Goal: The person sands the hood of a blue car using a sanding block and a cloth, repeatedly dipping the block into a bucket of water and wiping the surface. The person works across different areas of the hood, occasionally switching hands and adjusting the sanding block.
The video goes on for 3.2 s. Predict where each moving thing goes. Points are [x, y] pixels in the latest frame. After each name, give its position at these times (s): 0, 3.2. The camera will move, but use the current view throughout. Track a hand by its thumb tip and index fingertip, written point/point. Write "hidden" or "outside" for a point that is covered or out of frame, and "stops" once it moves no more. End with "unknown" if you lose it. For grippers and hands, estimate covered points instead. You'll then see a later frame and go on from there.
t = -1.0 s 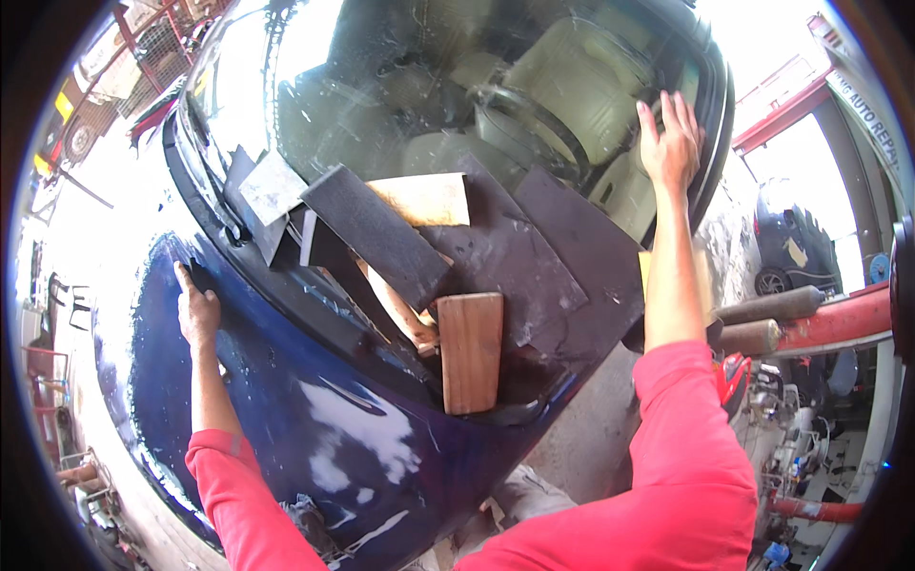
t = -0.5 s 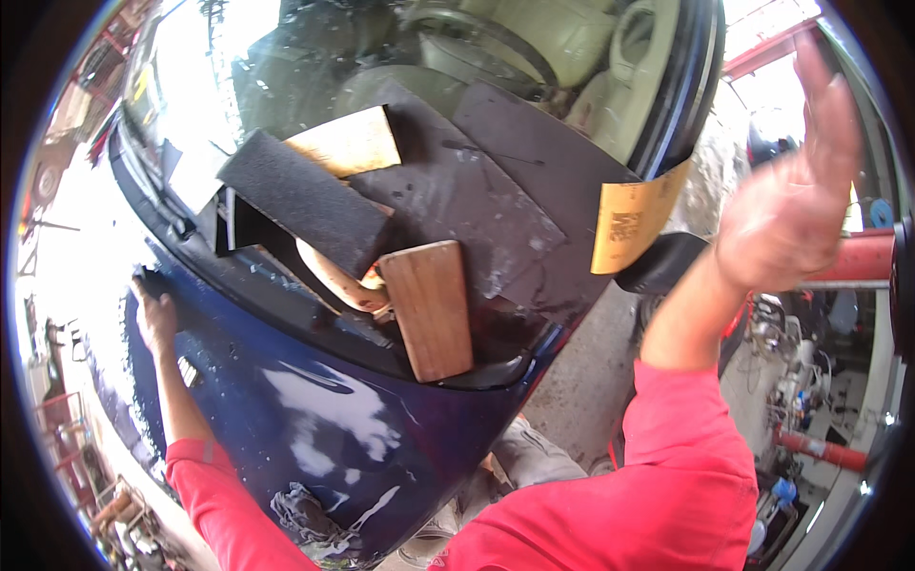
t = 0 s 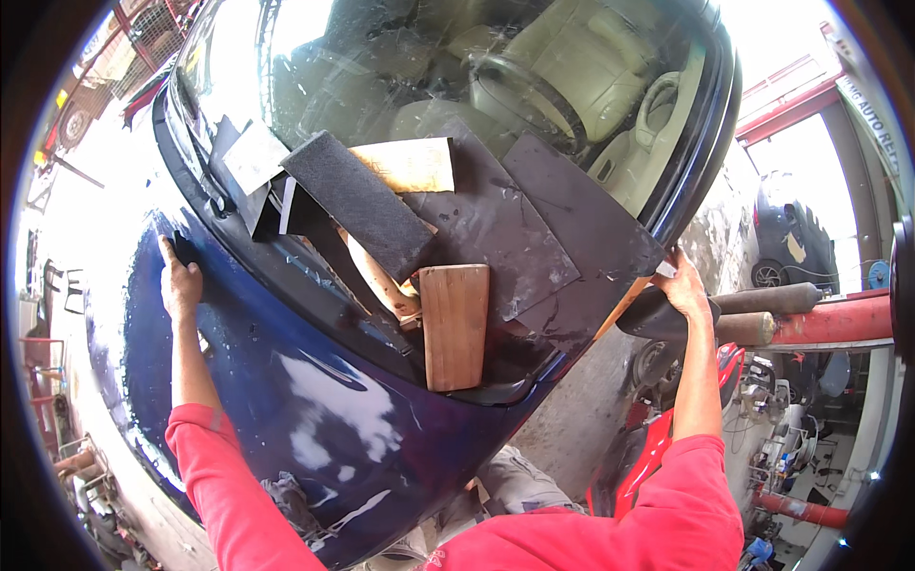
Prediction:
black and yellow sanding block: [183, 251] [160, 235]
left hand: [187, 266]/[159, 236] [166, 250]/[142, 218]

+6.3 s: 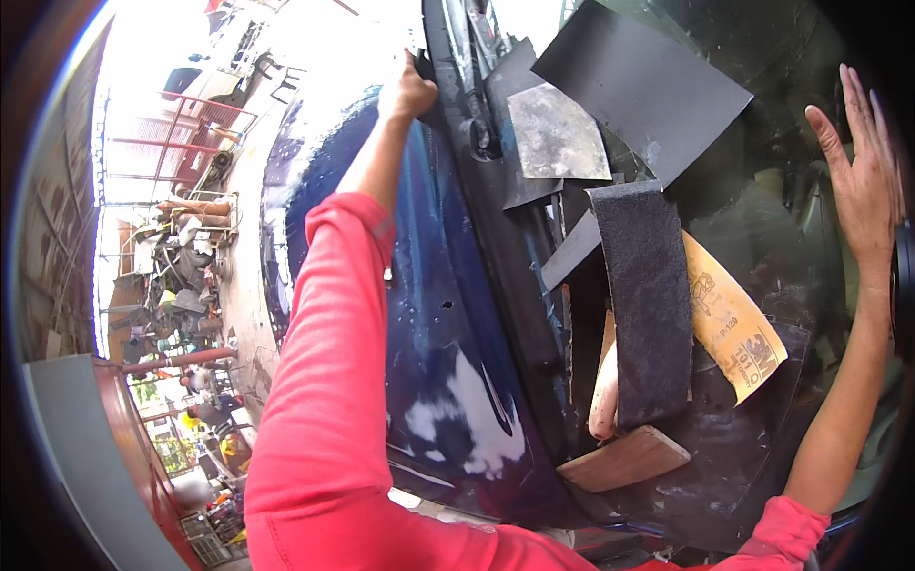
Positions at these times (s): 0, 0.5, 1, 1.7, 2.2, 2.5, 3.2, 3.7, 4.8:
black and yellow sanding block: [423, 71] [420, 69] [422, 65] [396, 391] [371, 411] [350, 471] [433, 461] [397, 482] [327, 328]
grey cloth: [363, 417] [363, 417] [363, 417] [363, 417] [363, 417] [363, 417] hidden hidden [453, 200]
left hand: [426, 83]/[398, 47] [424, 78]/[398, 46] [421, 76]/[401, 41] [411, 410]/[367, 384] [384, 426]/[348, 391] [356, 479]/[334, 451] [433, 457]/[429, 459] [385, 493]/[391, 484] [328, 333]/[306, 317]

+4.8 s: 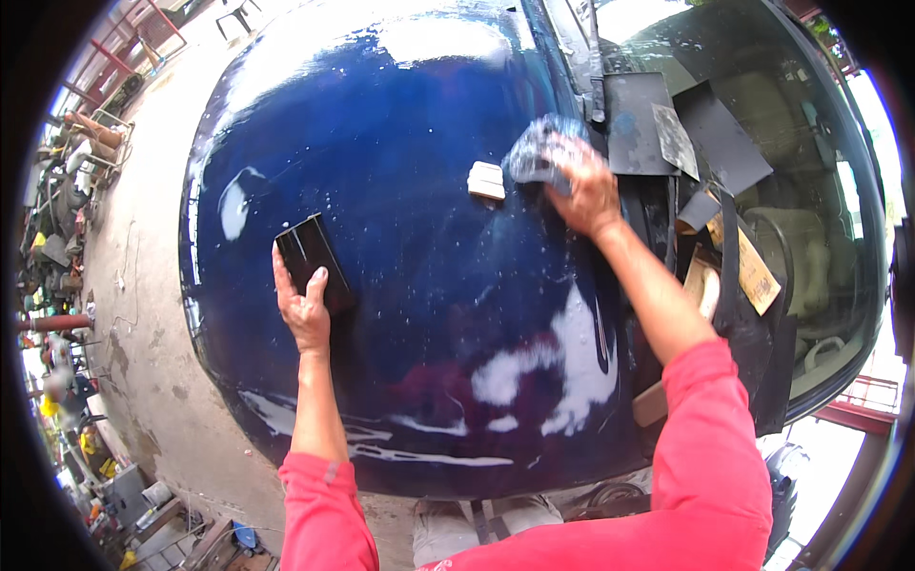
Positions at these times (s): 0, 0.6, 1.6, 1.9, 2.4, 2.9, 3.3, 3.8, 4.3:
black and yellow sanding block: [313, 264] [313, 268] [343, 358] [478, 416] [589, 443] [620, 415] [633, 352] [642, 336] [649, 354]
grey cloth: [543, 151] [449, 75] [433, 382] [423, 376] stops
left hand: [318, 271]/[279, 245] [316, 275]/[278, 247] [355, 371]/[309, 328] [485, 480]/[475, 432] [550, 445]/[557, 415] [556, 469]/[572, 440] [380, 355]/[346, 324] [363, 377]/[342, 341] [363, 375]/[338, 341]
right hand: [551, 185]/[543, 153] [422, 102]/[433, 78] [372, 435]/[424, 360] [440, 433]/[484, 396] [593, 449]/[597, 423] [606, 426]/[648, 396] [622, 380]/[652, 342] [628, 359]/[660, 316] [634, 355]/[664, 312]

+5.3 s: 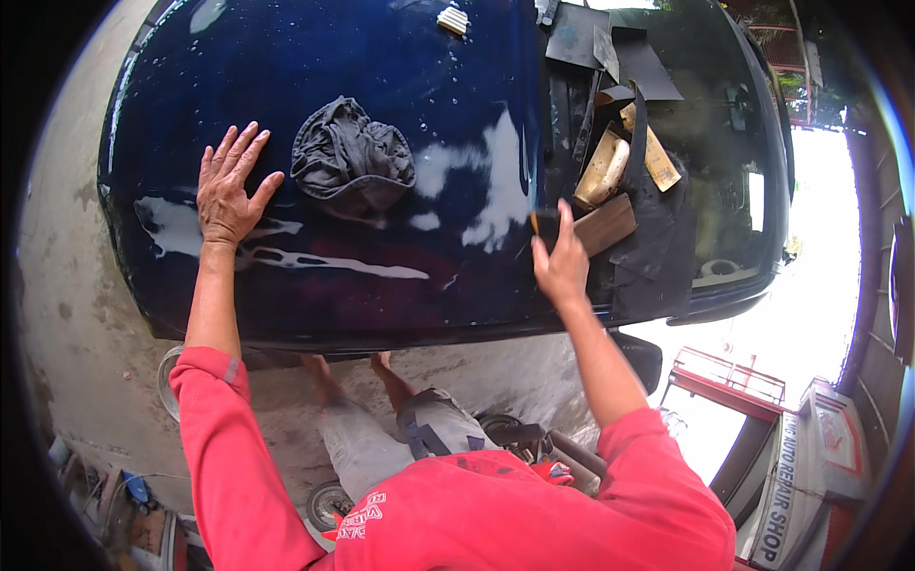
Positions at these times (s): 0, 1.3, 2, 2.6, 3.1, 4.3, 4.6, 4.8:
black and yellow sanding block: [549, 233] [534, 243] [554, 175] [520, 277] [525, 274] [545, 220] [544, 189] [545, 202]
right hand: [539, 222]/[568, 182] [525, 233]/[556, 187] [541, 194]/[570, 158] [518, 261]/[546, 219] [519, 263]/[550, 218] [536, 205]/[567, 165] stops

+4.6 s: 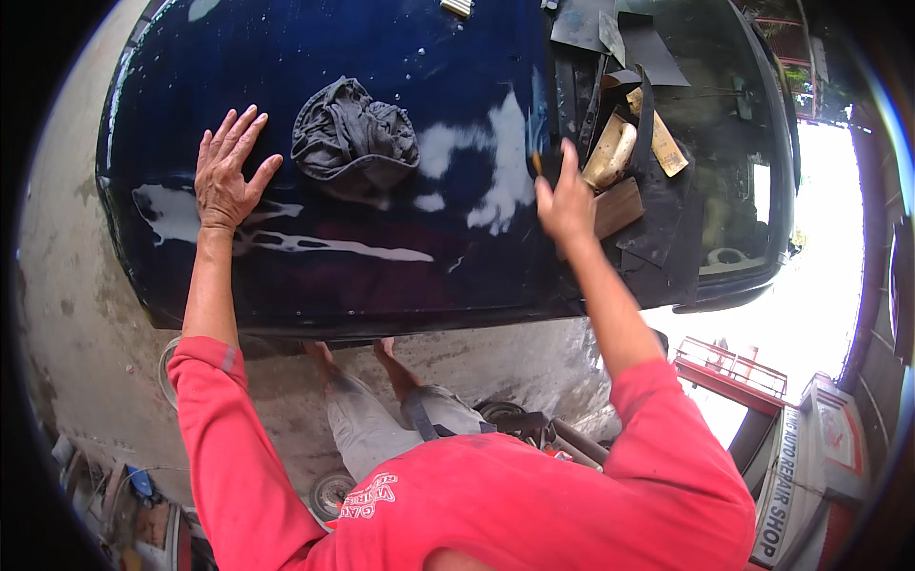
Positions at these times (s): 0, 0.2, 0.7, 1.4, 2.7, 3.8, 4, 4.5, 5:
black and yellow sanding block: [550, 171] [551, 184] [556, 136] [536, 225] [541, 84] [538, 28] outside outside outside
grey cloth: [355, 138] [355, 138] [355, 138] [355, 138] [355, 138] outside outside outside outside
left hand: [276, 155]/[263, 112] [274, 156]/[262, 113] [276, 157]/[263, 113] [277, 155]/[265, 113] [288, 149]/[261, 106] outside outside outside outside
right hand: [541, 186]/[571, 146] [542, 181]/[574, 144] [544, 158]/[572, 123] [531, 225]/[561, 180] [534, 103]/[564, 72] [530, 30]/[558, 6] outside outside outside

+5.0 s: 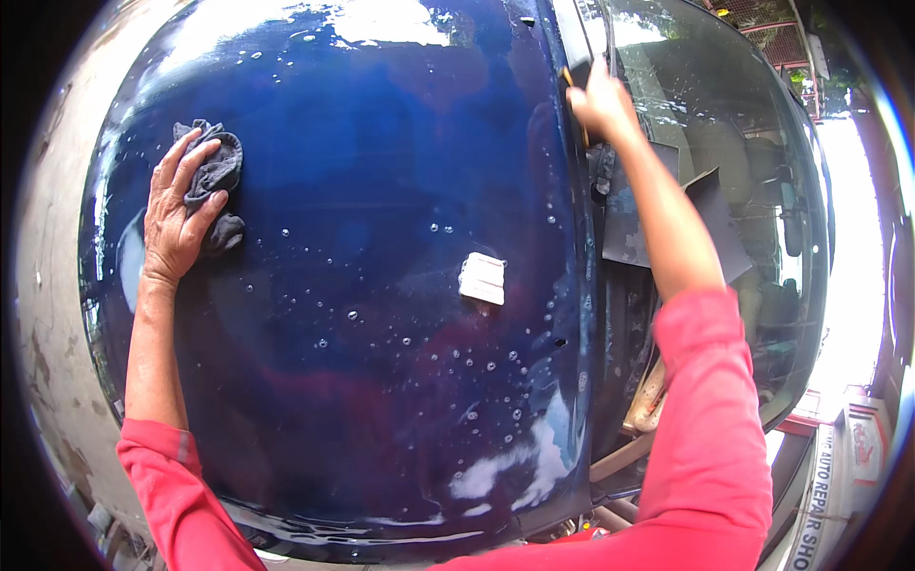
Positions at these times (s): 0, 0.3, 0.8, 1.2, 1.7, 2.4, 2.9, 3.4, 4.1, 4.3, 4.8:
black and yellow sanding block: [580, 83] [556, 208] [565, 215] [567, 207] [569, 251] [557, 80] [509, 46] [453, 52] [472, 29] [442, 82] [447, 77]
grey cloth: [212, 174] [212, 175] [220, 175] [221, 173] [221, 173] [220, 174] [219, 172] [222, 170] [223, 170] [223, 170] [199, 148]
left hand: [218, 193]/[211, 141] [220, 193]/[213, 142] [223, 187]/[215, 138] [227, 186]/[217, 138] [224, 183]/[218, 135] [223, 183]/[216, 134] [225, 185]/[218, 133] [227, 183]/[220, 134] [232, 189]/[224, 138] [228, 189]/[222, 135] [202, 157]/[198, 112]
right hand: [575, 98]/[606, 69] [558, 199]/[584, 136] [550, 191]/[590, 135] [555, 193]/[587, 136] [557, 234]/[597, 170] [541, 86]/[575, 51] [507, 62]/[530, 30] [448, 68]/[461, 21] [459, 45]/[480, 0] [439, 77]/[447, 15] [441, 79]/[454, 20]

